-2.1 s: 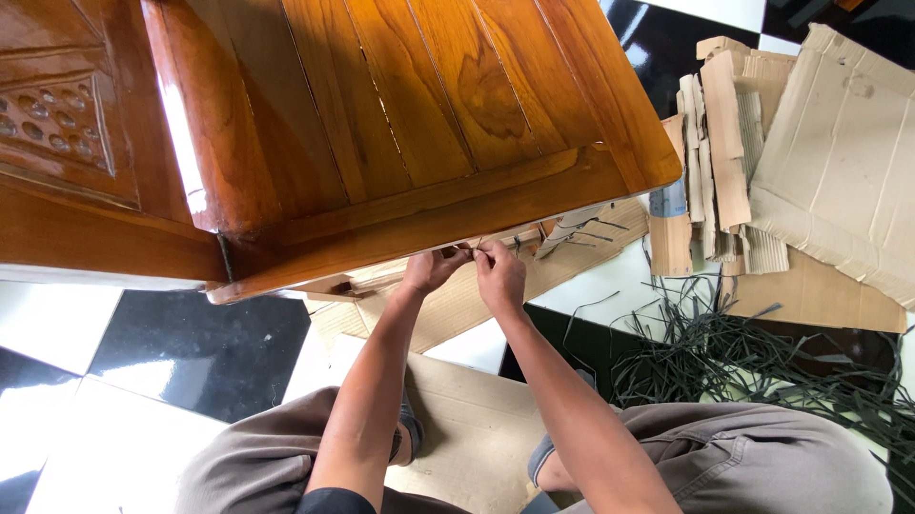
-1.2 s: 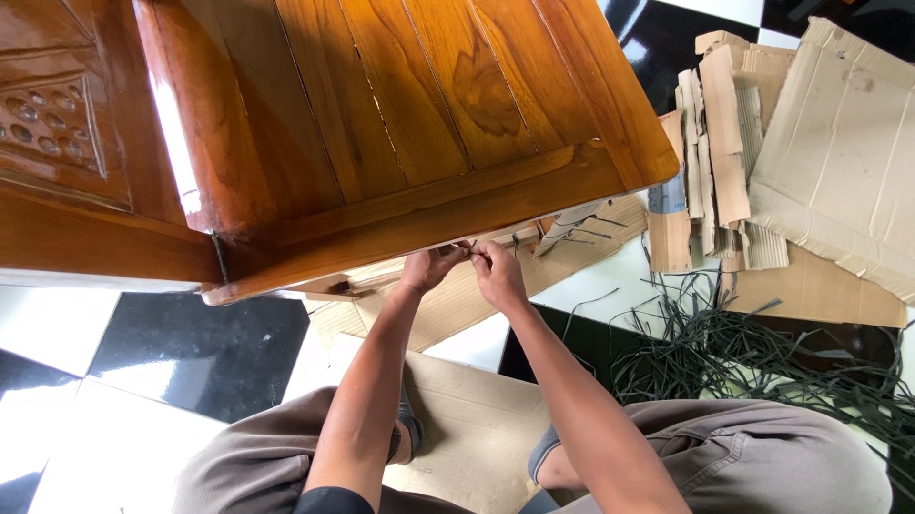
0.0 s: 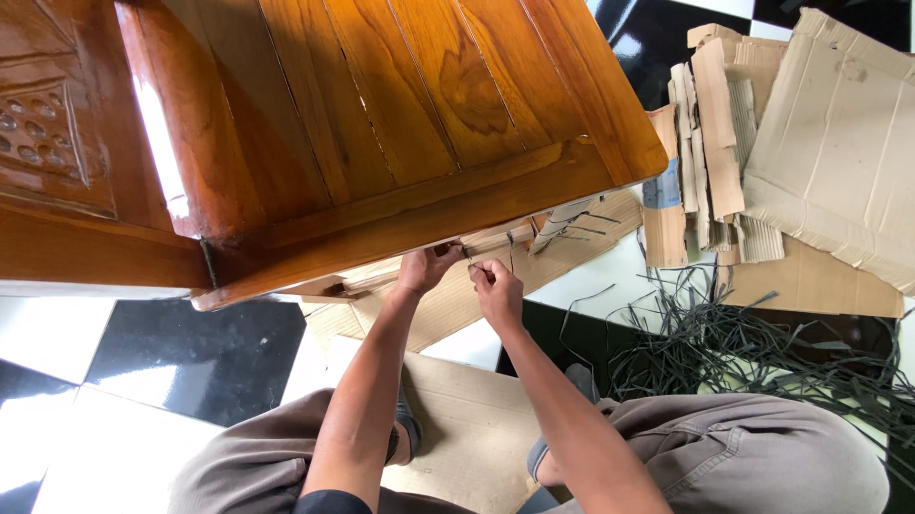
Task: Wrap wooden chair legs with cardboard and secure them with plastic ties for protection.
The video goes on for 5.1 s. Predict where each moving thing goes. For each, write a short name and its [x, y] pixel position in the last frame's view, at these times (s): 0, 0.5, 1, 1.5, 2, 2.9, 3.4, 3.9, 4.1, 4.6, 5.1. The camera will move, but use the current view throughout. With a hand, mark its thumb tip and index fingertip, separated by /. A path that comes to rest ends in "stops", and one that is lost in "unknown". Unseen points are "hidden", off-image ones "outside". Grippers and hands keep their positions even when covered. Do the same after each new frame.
long black plastic tie: [573, 303] [573, 303] [573, 303] [573, 303] [525, 318] [421, 350] [411, 343] [429, 293] [407, 284] [399, 278] [392, 276]
left hand: [462, 252]/[461, 244] [459, 250]/[458, 246] [451, 247]/[457, 238] [475, 260]/[469, 248] [509, 306]/[511, 301] [421, 322]/[422, 320] [414, 319]/[414, 315] [402, 271]/[402, 264] [400, 260]/[400, 260] [402, 253]/[405, 254] [404, 254]/[407, 251]
right hand: [470, 270]/[471, 272] [466, 275]/[467, 280] [484, 316]/[486, 318] [538, 339]/[540, 323] [519, 325]/[518, 316] [435, 346]/[442, 347] [435, 332]/[434, 337] [449, 299]/[454, 301] [423, 279]/[423, 285] [421, 274]/[419, 272] [409, 286]/[406, 286]

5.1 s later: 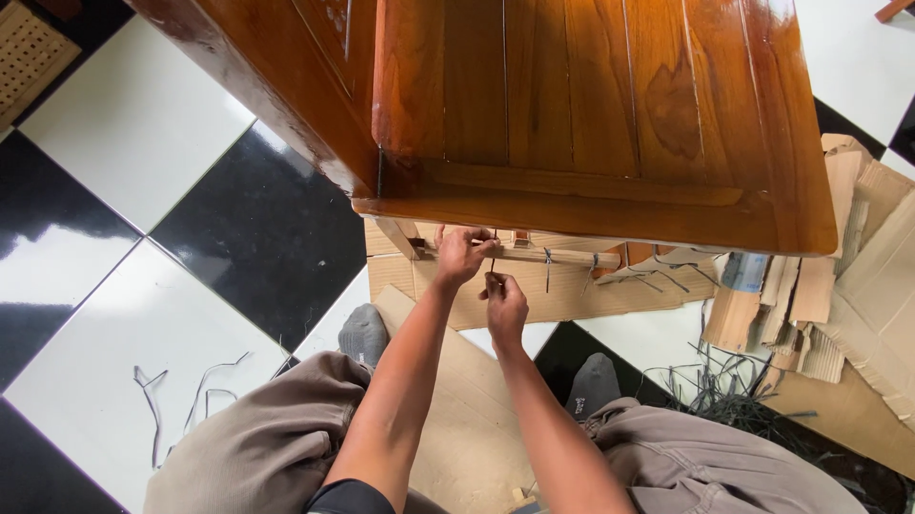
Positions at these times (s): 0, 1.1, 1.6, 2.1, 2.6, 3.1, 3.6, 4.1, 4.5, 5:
left hand: [496, 244]/[497, 242] [494, 250]/[491, 248] [492, 245]/[488, 249] [497, 243]/[493, 250] [501, 255]/[501, 253] [505, 264]/[505, 257] [501, 261]/[502, 256] stops
right hand: [489, 275]/[484, 273] [523, 225]/[513, 237] [498, 269]/[510, 258] [492, 264]/[488, 266] [503, 284]/[496, 282] [492, 272]/[495, 271] [508, 261]/[505, 259] [508, 263]/[510, 261] [503, 260]/[499, 259] [506, 255]/[504, 256]

